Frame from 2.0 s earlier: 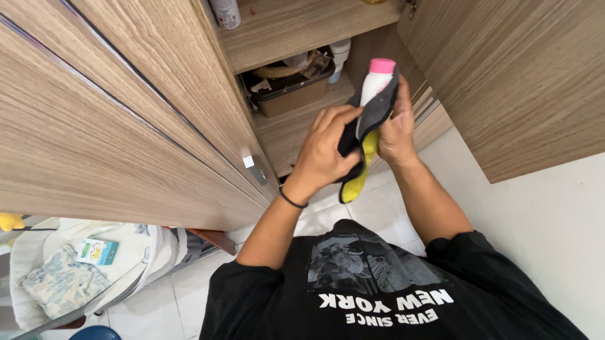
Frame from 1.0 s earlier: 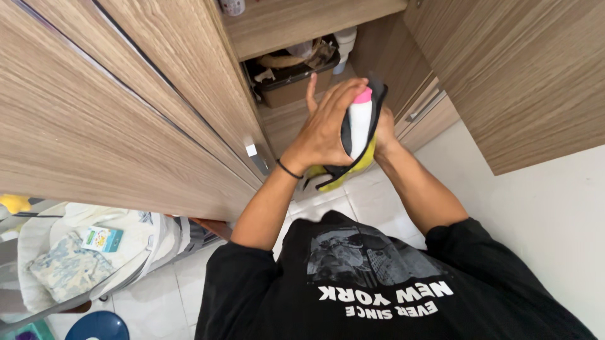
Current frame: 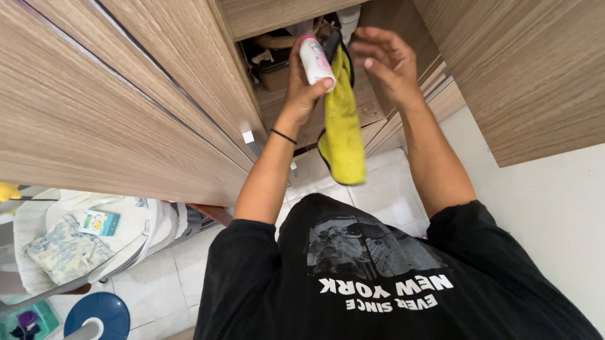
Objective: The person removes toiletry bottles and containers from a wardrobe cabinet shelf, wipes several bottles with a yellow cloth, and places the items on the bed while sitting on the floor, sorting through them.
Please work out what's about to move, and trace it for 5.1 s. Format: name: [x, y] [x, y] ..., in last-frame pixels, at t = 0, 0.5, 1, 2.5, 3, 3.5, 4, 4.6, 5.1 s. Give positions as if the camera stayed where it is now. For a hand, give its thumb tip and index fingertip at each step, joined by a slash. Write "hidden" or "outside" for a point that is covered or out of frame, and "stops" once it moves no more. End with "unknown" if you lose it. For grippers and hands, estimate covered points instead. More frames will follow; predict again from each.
white powder bottle with pink cap: [317, 63] [319, 62] [339, 75] [342, 101] [348, 105] [343, 97] [343, 97] [340, 89] [348, 81]
yellow and gray cloth: [342, 118] [367, 81] [356, 113] [354, 127] [364, 125] [369, 133] [353, 147] [340, 134] [340, 140]
left hand: [330, 82]/[307, 36] [339, 90]/[297, 30] [353, 113]/[327, 31] [350, 153]/[343, 52] [355, 155]/[346, 55] [353, 146]/[335, 50] [358, 141]/[327, 46] [351, 142]/[330, 42] [370, 127]/[335, 41]
right hand: [363, 66]/[363, 38] [379, 66]/[376, 59] [357, 89]/[354, 72] [361, 117]/[358, 106] [369, 98]/[368, 88] [366, 110]/[353, 89] [355, 106]/[347, 84] [355, 126]/[342, 125] [362, 118]/[362, 97]

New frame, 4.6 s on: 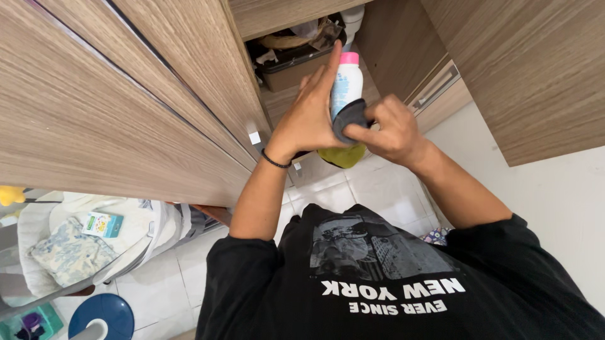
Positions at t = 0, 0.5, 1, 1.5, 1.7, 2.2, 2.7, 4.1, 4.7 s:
white powder bottle with pink cap: [347, 90] [356, 82] [360, 87] [347, 92] [344, 82] [340, 80] [312, 52] outside hidden
yellow and gray cloth: [346, 135] [346, 141] [366, 109] [356, 110] [357, 99] [360, 107] [324, 103] stops
left hand: [358, 143]/[338, 43] [377, 128]/[343, 41] [360, 127]/[349, 64] [345, 117]/[346, 63] [337, 108]/[340, 53] [318, 95]/[332, 62] [319, 71]/[299, 45] outside outside
right hand: [362, 126]/[349, 126] [368, 118]/[369, 98] [375, 98]/[361, 84] [374, 83]/[363, 58] [366, 79]/[365, 46] [358, 34]/[352, 56] [333, 59]/[335, 50] outside outside

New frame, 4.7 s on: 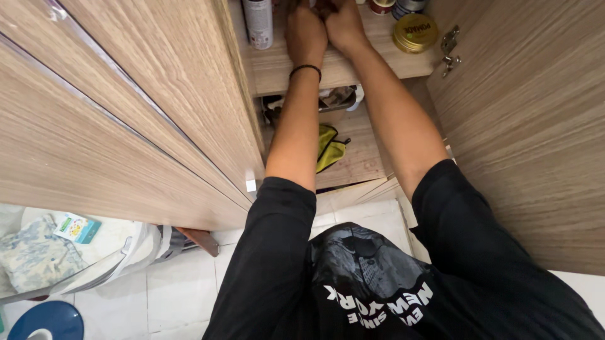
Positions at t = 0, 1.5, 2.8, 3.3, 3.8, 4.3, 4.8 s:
left hand: [313, 10]/outside [416, 280]/[433, 258] outside outside outside outside outside
right hand: [323, 8]/[318, 4] [429, 291]/[452, 295] unknown

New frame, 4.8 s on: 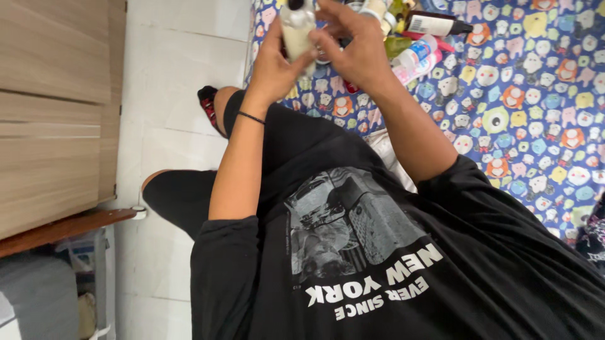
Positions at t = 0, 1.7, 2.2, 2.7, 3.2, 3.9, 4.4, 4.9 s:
cream bottle with black nozzle: [299, 34] hidden outside hidden hidden hidden hidden hidden
round black pomade jar: [322, 52] outside outside hidden hidden hidden hidden hidden
gray jar with black lid: [353, 17] [353, 17] [353, 17] [353, 17] [353, 17] [349, 19] outside outside
white pill bottle: [374, 9] hidden hidden hidden [372, 13] [376, 15] outside outside
right hand: [318, 37]/[324, 3] outside outside outside [363, 14]/outside [363, 21]/outside outside outside

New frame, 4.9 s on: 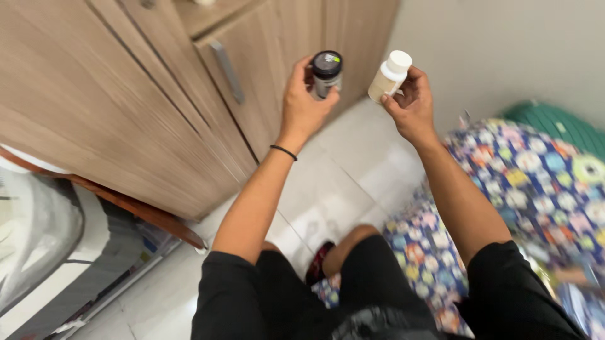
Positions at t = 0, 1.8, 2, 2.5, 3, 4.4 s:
yellow dropper bottle: hidden [524, 279] [524, 279] [524, 279] [520, 281] [354, 60]
yellow dropper bottle: hidden [545, 274] [545, 274] [545, 274] [538, 276] [400, 71]
white and light blue spray bottle: [509, 246] [509, 246] [509, 246] [509, 270] [505, 265] [505, 265]
left hand: [336, 87]/[315, 56] [472, 188]/[478, 169] [501, 226]/[505, 215] [486, 257]/[506, 247] [506, 266]/[514, 266] [359, 74]/[341, 54]

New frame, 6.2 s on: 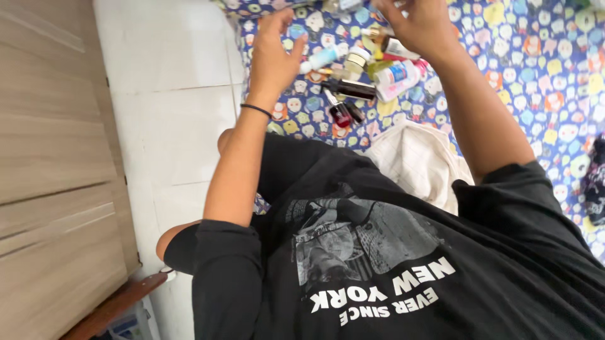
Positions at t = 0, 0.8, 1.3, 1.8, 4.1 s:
dark brown bottle with black nozzle: [354, 89] [353, 91] [327, 61] [286, 95] outside
clear bottle with blue label: [395, 76] [399, 75] [391, 39] [346, 58] hidden
left hand: [304, 37]/[290, 17] [343, 103]/[341, 83] [332, 74]/[318, 53] [282, 87]/[276, 81] outside
right hand: [380, 6]/outside [402, 82]/[400, 59] [388, 56]/[402, 24] [339, 76]/[342, 47] unknown

